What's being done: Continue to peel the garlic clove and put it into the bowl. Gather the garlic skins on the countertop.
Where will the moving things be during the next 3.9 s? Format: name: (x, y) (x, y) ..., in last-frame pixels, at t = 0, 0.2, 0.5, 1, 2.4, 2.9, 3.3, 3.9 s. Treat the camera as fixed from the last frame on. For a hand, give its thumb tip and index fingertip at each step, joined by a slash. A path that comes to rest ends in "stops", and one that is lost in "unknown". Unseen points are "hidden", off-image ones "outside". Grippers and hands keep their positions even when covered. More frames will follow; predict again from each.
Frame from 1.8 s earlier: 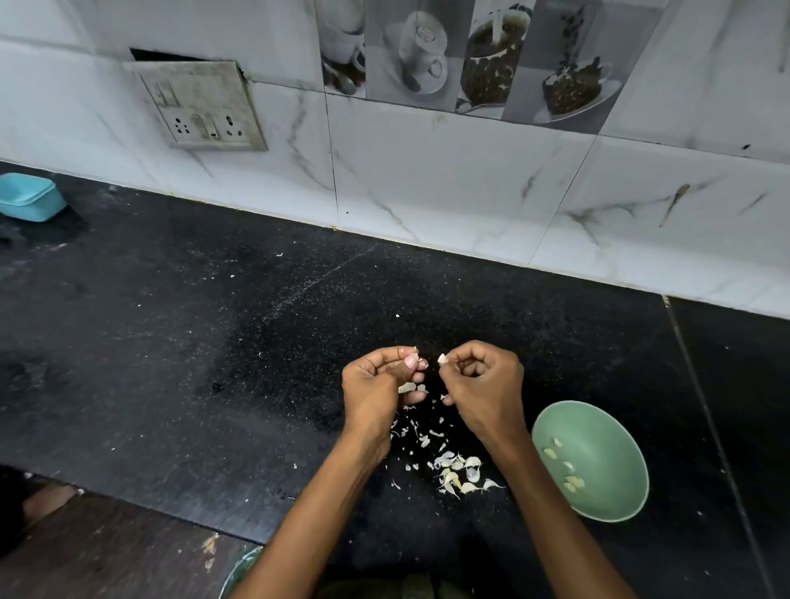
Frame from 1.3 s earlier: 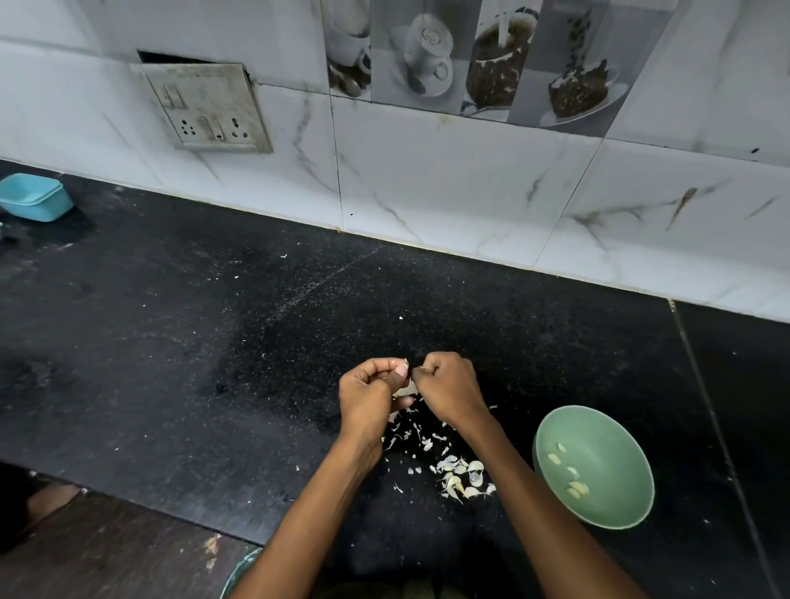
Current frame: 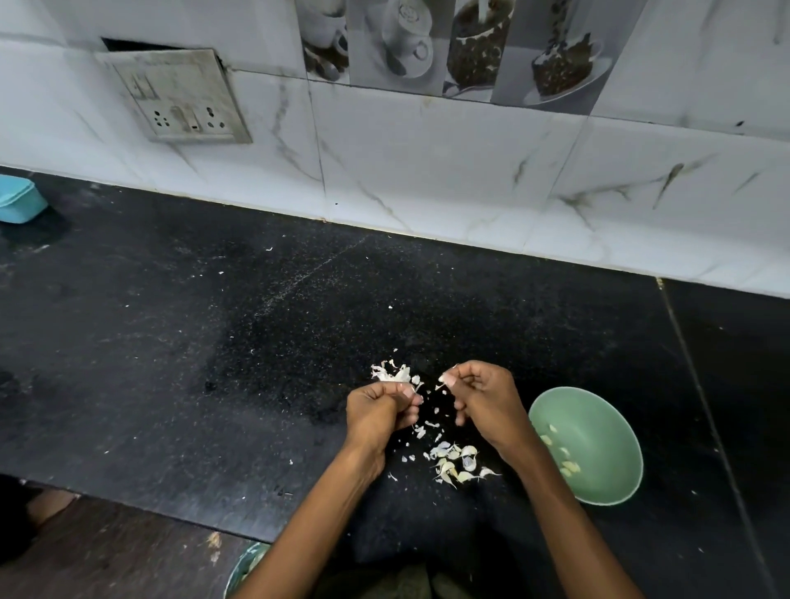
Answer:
small peeled garlic clove: (443, 379) (511, 396) (577, 428) (574, 422) hidden hidden hidden hidden
pile of white garlic skins: (393, 373) (393, 373) (393, 373) (393, 373) (393, 373) (393, 373) (393, 373) (396, 391)
left hand: (405, 397)/(415, 396) (440, 406)/(447, 411) (475, 421)/(480, 423) (484, 417)/(491, 424) (345, 327)/(388, 341) (405, 411)/(418, 409) (433, 484)/(431, 437) (427, 460)/(426, 414)
right hand: (447, 376)/(446, 383) (516, 396)/(512, 400) (584, 436)/(574, 437) (572, 424)/(574, 425) (393, 379)/(395, 347) (461, 434)/(445, 417) (454, 455)/(450, 447) (479, 441)/(467, 422)

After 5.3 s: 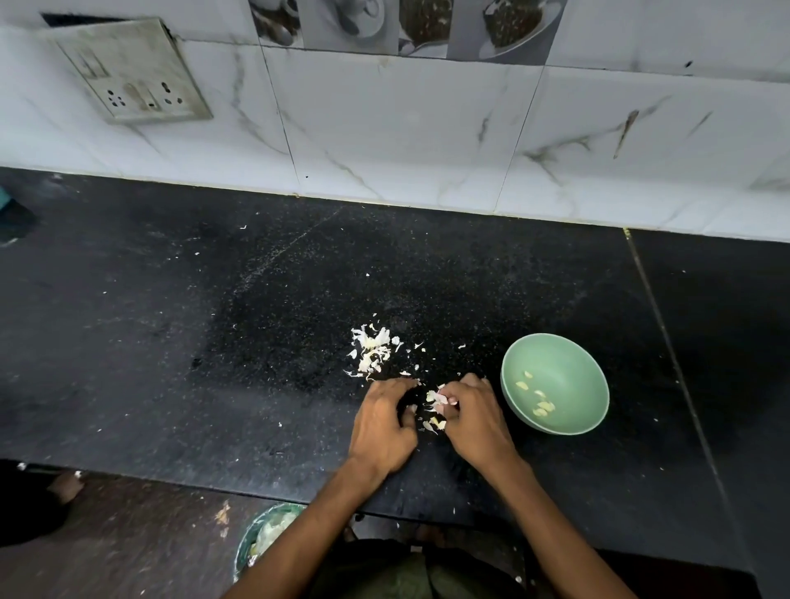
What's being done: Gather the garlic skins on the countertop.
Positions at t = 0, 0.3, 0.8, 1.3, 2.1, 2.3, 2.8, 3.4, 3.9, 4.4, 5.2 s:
garlic clove with papery skin: (437, 399) (434, 403) (436, 396) (441, 398) (425, 387) (422, 384) (422, 386) (418, 390) (415, 390) (420, 358) (425, 349)
left hand: (407, 410)/(414, 381) (426, 399)/(436, 398) (438, 394)/(434, 399) (410, 417)/(427, 403) (419, 381)/(426, 391) (415, 375)/(426, 396) (423, 381)/(427, 394) (426, 389)/(427, 390) (421, 387)/(418, 390) (429, 354)/(430, 366) (426, 360)/(421, 361)
right hand: (448, 407)/(439, 399) (434, 411)/(431, 405) (437, 404)/(439, 409) (438, 403)/(441, 395) (428, 397)/(423, 384) (422, 396)/(421, 386) (418, 395)/(424, 388) (418, 401)/(422, 394) (411, 394)/(421, 388) (424, 362)/(426, 361) (434, 358)/(428, 359)

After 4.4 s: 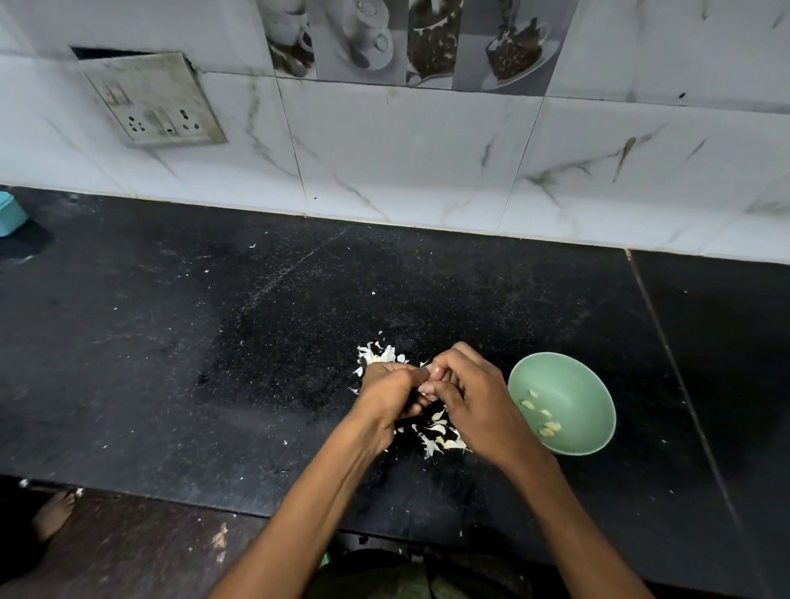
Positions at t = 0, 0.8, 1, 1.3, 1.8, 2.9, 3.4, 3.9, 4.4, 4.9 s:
garlic clove with papery skin: (427, 375) (432, 367) (433, 364) (434, 362) (431, 371) (433, 339) (443, 335) (438, 330) (431, 322) (431, 323)
left hand: (436, 372)/(437, 384) (433, 378)/(429, 379) (438, 370)/(440, 374) (435, 351)/(434, 362) (439, 371)/(444, 368) (428, 329)/(431, 335) (438, 337)/(436, 331) (433, 331)/(431, 321) (429, 323)/(429, 313) (429, 327)/(428, 315)
right hand: (431, 379)/(433, 379) (441, 375)/(435, 376) (446, 372)/(438, 369) (435, 366)/(443, 362) (430, 369)/(438, 369) (446, 340)/(445, 323) (449, 335)/(443, 330) (443, 335)/(440, 327) (436, 324)/(434, 318) (434, 324)/(436, 316)

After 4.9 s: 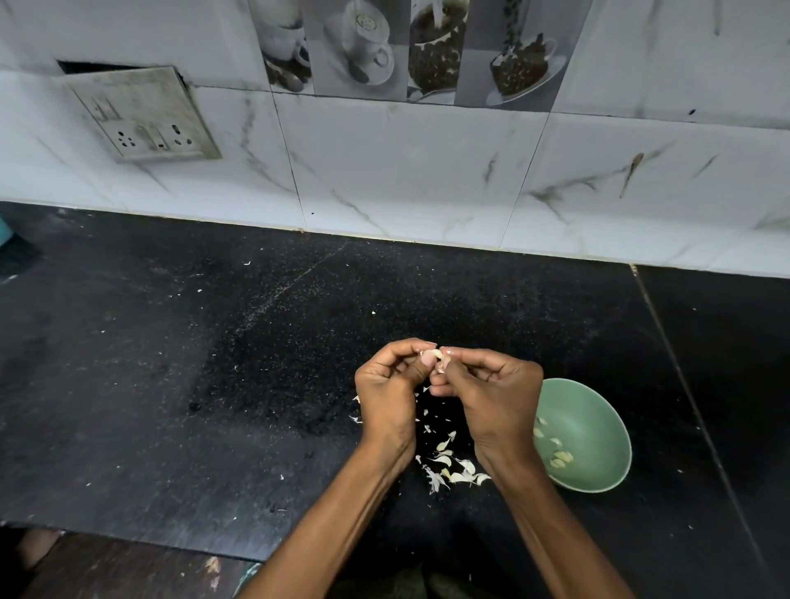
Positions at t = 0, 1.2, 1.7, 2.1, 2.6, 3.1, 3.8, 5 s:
garlic clove with papery skin: (438, 356) (452, 354) (448, 349) (429, 338) (431, 345) (434, 349) (427, 339) (431, 352)
left hand: (435, 359)/(434, 348) (452, 355)/(439, 332) (434, 347)/(439, 344) (428, 341)/(425, 331) (424, 341)/(429, 334) (423, 350)/(432, 343) (427, 345)/(430, 331) (423, 345)/(419, 335)
right hand: (441, 356)/(443, 349) (459, 349)/(458, 341) (459, 344)/(458, 338) (473, 342)/(465, 334) (436, 345)/(437, 348) (434, 352)/(439, 356) (430, 345)/(430, 344) (439, 349)/(437, 353)

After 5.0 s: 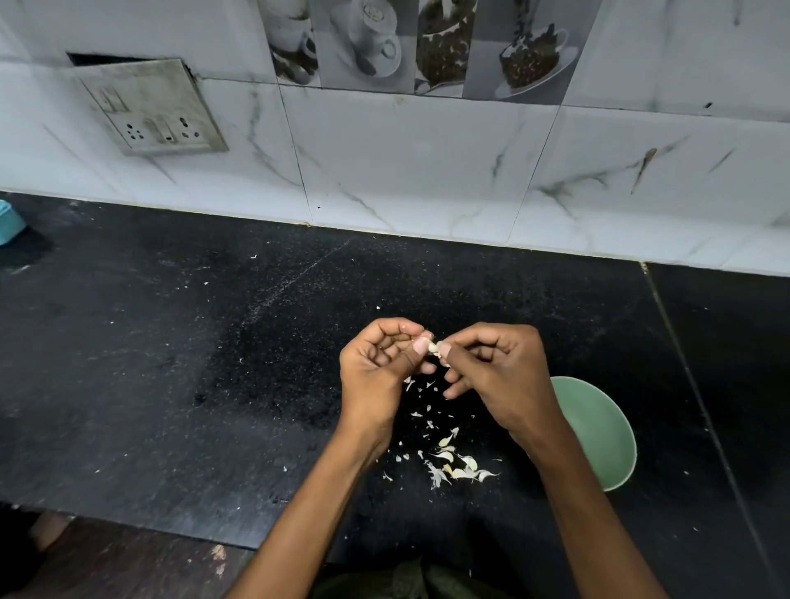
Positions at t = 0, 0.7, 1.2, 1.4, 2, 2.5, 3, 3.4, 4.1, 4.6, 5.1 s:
left hand: (426, 341)/(422, 330) (432, 351)/(436, 339) (435, 353)/(438, 339) (434, 356)/(438, 340) (432, 354)/(429, 340) (434, 355)/(432, 342) (422, 344)/(422, 337) (422, 344)/(422, 337) (422, 337)/(422, 331) (431, 348)/(440, 344) (438, 351)/(449, 344)
right hand: (441, 345)/(439, 349) (439, 354)/(436, 357) (443, 349)/(446, 351) (452, 343)/(453, 346) (450, 343)/(446, 343) (437, 355)/(434, 351) (433, 356)/(432, 360) (436, 350)/(431, 353) (425, 351)/(438, 343) (436, 339)/(439, 343) (444, 336)/(444, 343)

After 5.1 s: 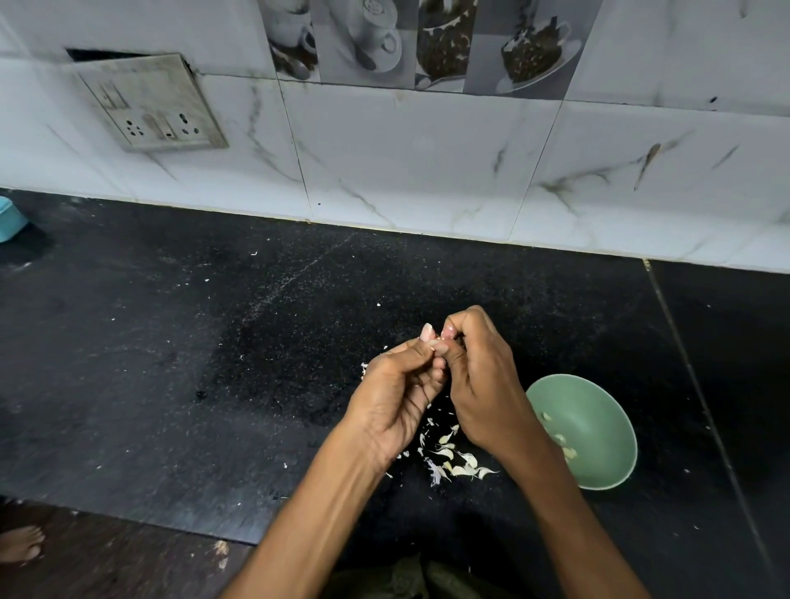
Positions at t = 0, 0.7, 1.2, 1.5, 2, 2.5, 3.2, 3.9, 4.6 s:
left hand: (438, 349)/(448, 341) (437, 354)/(444, 339) (429, 340)/(427, 329) (432, 339)/(424, 329) (432, 341)/(428, 330) (433, 342)/(441, 330) (434, 351)/(425, 333) (433, 344)/(429, 328) (432, 333)/(439, 337)
right hand: (444, 334)/(443, 341) (451, 326)/(449, 333) (445, 331)/(453, 325) (442, 331)/(435, 326) (442, 332)/(438, 328) (453, 333)/(442, 322) (448, 337)/(430, 337) (449, 329)/(441, 323) (452, 327)/(447, 319)

